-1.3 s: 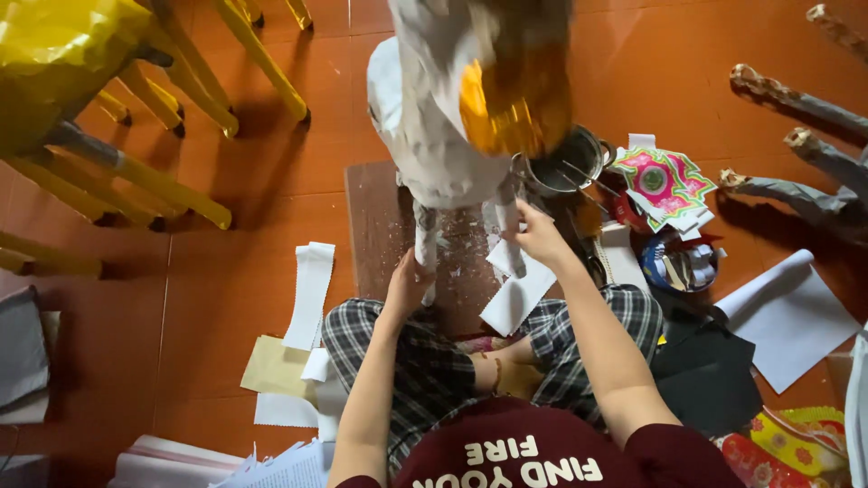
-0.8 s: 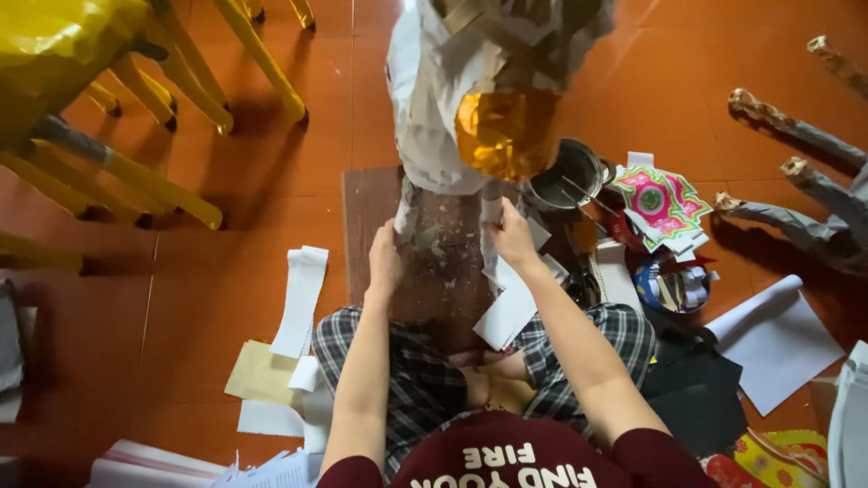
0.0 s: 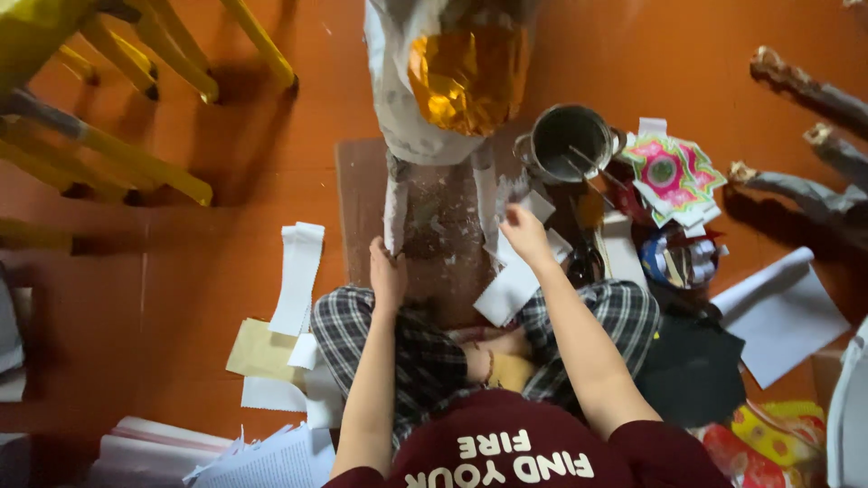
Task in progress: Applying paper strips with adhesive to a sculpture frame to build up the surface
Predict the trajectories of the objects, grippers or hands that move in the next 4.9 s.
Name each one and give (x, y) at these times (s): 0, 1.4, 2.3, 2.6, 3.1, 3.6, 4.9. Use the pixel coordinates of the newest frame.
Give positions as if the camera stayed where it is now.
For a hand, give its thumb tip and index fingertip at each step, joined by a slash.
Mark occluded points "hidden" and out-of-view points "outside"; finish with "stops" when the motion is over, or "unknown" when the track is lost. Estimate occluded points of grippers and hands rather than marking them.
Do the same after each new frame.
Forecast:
thin glue applicator stick: hidden (554, 177) (508, 237) (444, 224) (449, 267) (463, 305) (463, 235)
white paper strip: (513, 286) (511, 269) (420, 245) (411, 236) (414, 238) (423, 233) (445, 253)
left hand: (384, 239)/(383, 238) (479, 282)/(474, 282) (433, 259)/(427, 256) (430, 263)/(428, 259) (439, 266)/(436, 264) (438, 265)/(441, 267) (442, 282)/(449, 271)
right hand: (498, 227)/(505, 205) (575, 206)/(576, 187) (526, 254)/(517, 237) (474, 254)/(462, 240) (475, 293)/(465, 284) (496, 330)/(479, 316) (486, 258)/(483, 248)

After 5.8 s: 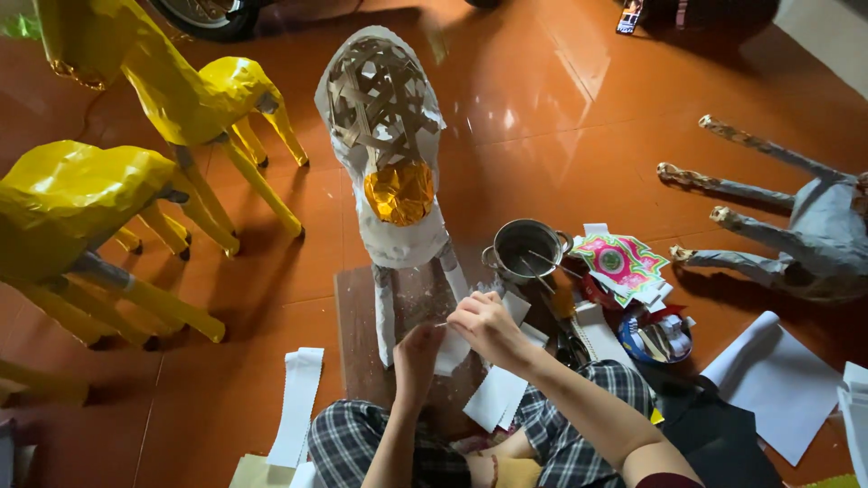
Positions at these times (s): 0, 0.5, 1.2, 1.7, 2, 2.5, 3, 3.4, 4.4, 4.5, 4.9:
white paper strip: (450, 347) (472, 282) (366, 50) (370, 61) (369, 62) (374, 63) (365, 47) (378, 61) hidden hidden hidden
white paper strip: (496, 389) (496, 389) (496, 389) (496, 389) (496, 389) (496, 389) (496, 389) (496, 389) (496, 389) (496, 389) (529, 386)
left hand: (443, 335)/(436, 326) (372, 333)/(370, 325) (258, 78)/(280, 67) (318, 124)/(338, 111) (311, 123)/(312, 94) (312, 131)/(305, 97) (346, 138)/(354, 125) (330, 155)/(342, 116) (411, 279)/(371, 241) (417, 296)/(376, 260) (487, 410)/(473, 400)
right hand: (450, 324)/(451, 326) (519, 256)/(516, 254) (476, 41)/(454, 44) (457, 102)/(434, 93) (440, 102)/(427, 89) (437, 106)/(423, 92) (434, 113)/(413, 91) (462, 115)/(455, 66) unknown

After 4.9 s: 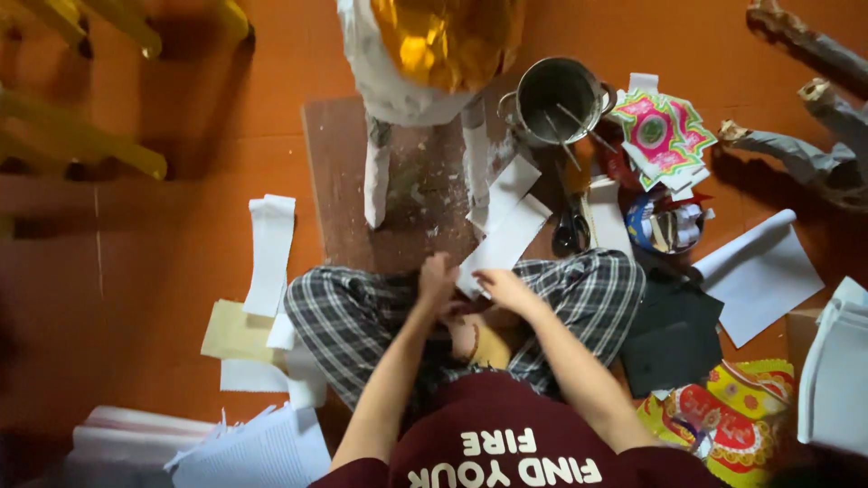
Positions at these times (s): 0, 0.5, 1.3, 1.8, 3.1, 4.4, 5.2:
thin glue applicator stick: (563, 142) (554, 125) (531, 172) (447, 224) (470, 229) (556, 141) (571, 144)
white paper strip: (503, 245) (501, 256) (421, 231) (429, 218) (429, 213) (434, 229) (458, 233)
left hand: (456, 262)/(442, 251) (460, 271)/(461, 266) (416, 255)/(415, 250) (429, 244)/(421, 239) (429, 243)/(432, 242) (423, 241)/(434, 234) (430, 224)/(422, 222)
right hand: (480, 277)/(473, 271) (555, 152)/(555, 131) (542, 194)/(525, 201) (487, 247)/(475, 231) (505, 269)/(488, 248) (561, 184)/(564, 164) (501, 192)/(500, 191)

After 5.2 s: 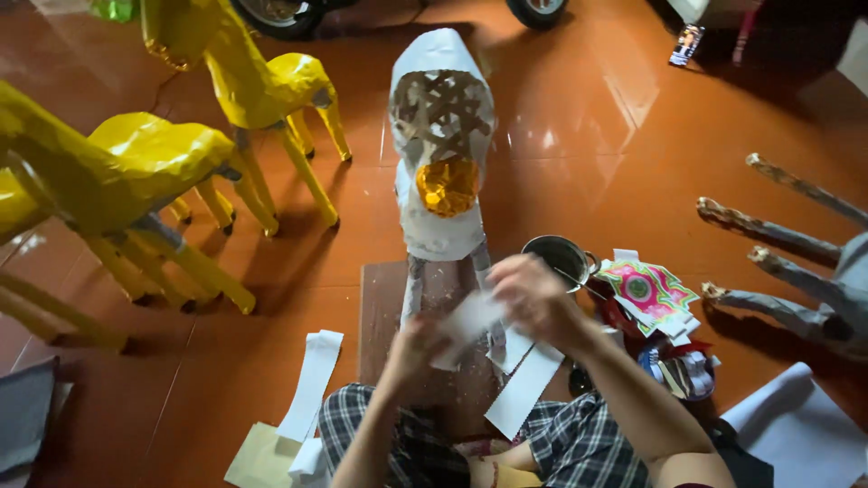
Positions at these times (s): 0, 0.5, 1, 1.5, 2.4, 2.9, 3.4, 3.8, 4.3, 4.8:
white paper strip: (468, 323) (455, 35) (441, 91) (430, 91) (425, 97) hidden hidden hidden hidden hidden
white paper strip: (515, 347) (515, 347) (515, 347) (515, 347) (515, 347) (515, 347) (515, 347) (536, 340) (510, 380) (488, 399)
left hand: (453, 339)/(447, 337) (312, 32)/(319, 92) (339, 85)/(349, 121) (378, 94)/(393, 114) (378, 150)/(381, 126) (381, 267)/(384, 252) (475, 415)/(481, 415) (474, 416)/(478, 416) (484, 392)/(497, 406) (475, 410)/(472, 409)
right hand: (500, 301)/(499, 299) (583, 21)/(592, 66) (526, 73)/(511, 104) (499, 94)/(480, 118) (496, 124)/(459, 88) (547, 291)/(544, 282) (508, 428)/(521, 415) (515, 370)/(521, 364) (501, 400)/(501, 401) (558, 312)/(564, 304)

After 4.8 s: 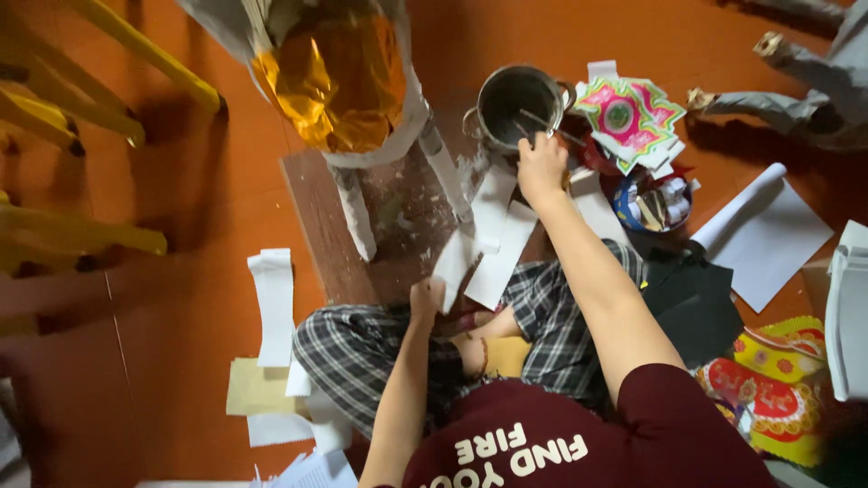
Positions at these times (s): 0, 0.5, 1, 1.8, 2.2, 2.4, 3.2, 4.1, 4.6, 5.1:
thin glue applicator stick: (528, 137) (507, 156) (503, 167) (441, 251) (404, 242) (414, 254) (442, 254) (522, 132) (539, 135) (539, 135)
white paper strip: (454, 266) (460, 264) (452, 266) (421, 254) (419, 251) (416, 254) (415, 246) (428, 253) (445, 273) (456, 285)
left hand: (443, 279)/(440, 277) (446, 278)/(444, 283) (442, 284)/(441, 280) (424, 270)/(411, 268) (428, 268)/(428, 273) (427, 272)/(430, 278) (422, 264)/(421, 264) (425, 264)/(428, 264) (439, 269)/(442, 267) (429, 269)/(444, 268)
right hand: (515, 158)/(521, 147) (519, 190)/(520, 175) (508, 179)/(495, 185) (483, 259)/(470, 256) (458, 257)/(439, 247) (465, 276)/(450, 263) (495, 284)/(481, 270) (537, 178)/(532, 158) (469, 266)/(449, 264) (473, 265)/(471, 268)

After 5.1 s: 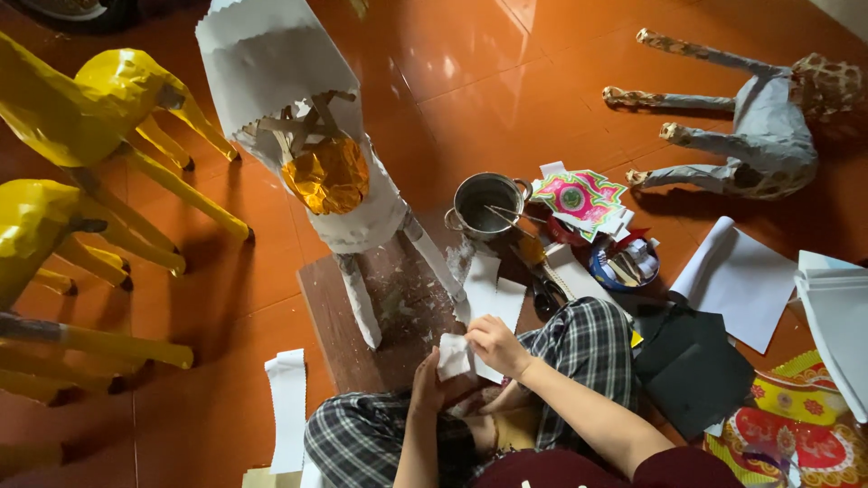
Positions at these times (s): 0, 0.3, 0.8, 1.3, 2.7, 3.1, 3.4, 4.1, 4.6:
white paper strip: (454, 355) (497, 308) (553, 313) (540, 299) (306, 150) (252, 98) (254, 89) (247, 93) (252, 81)
short white paper strip: hidden (459, 353) (481, 284) (468, 293) (465, 347) stops
left hand: (434, 351)/(449, 350) (452, 351)/(455, 351) (481, 313)/(471, 283) (471, 305)/(467, 311) (171, 170)/(186, 168) (115, 96)/(138, 94) (147, 92)/(200, 130) (148, 84)/(172, 60) (182, 155)/(161, 83)
right hand: (471, 339)/(469, 342) (516, 302)/(512, 297) (583, 298)/(574, 295) (558, 285)/(543, 281) (371, 85)/(399, 133) (332, 14)/(355, 78) (320, 34)/(305, 35) (310, 56)/(291, 25) (322, 82)/(315, 13)

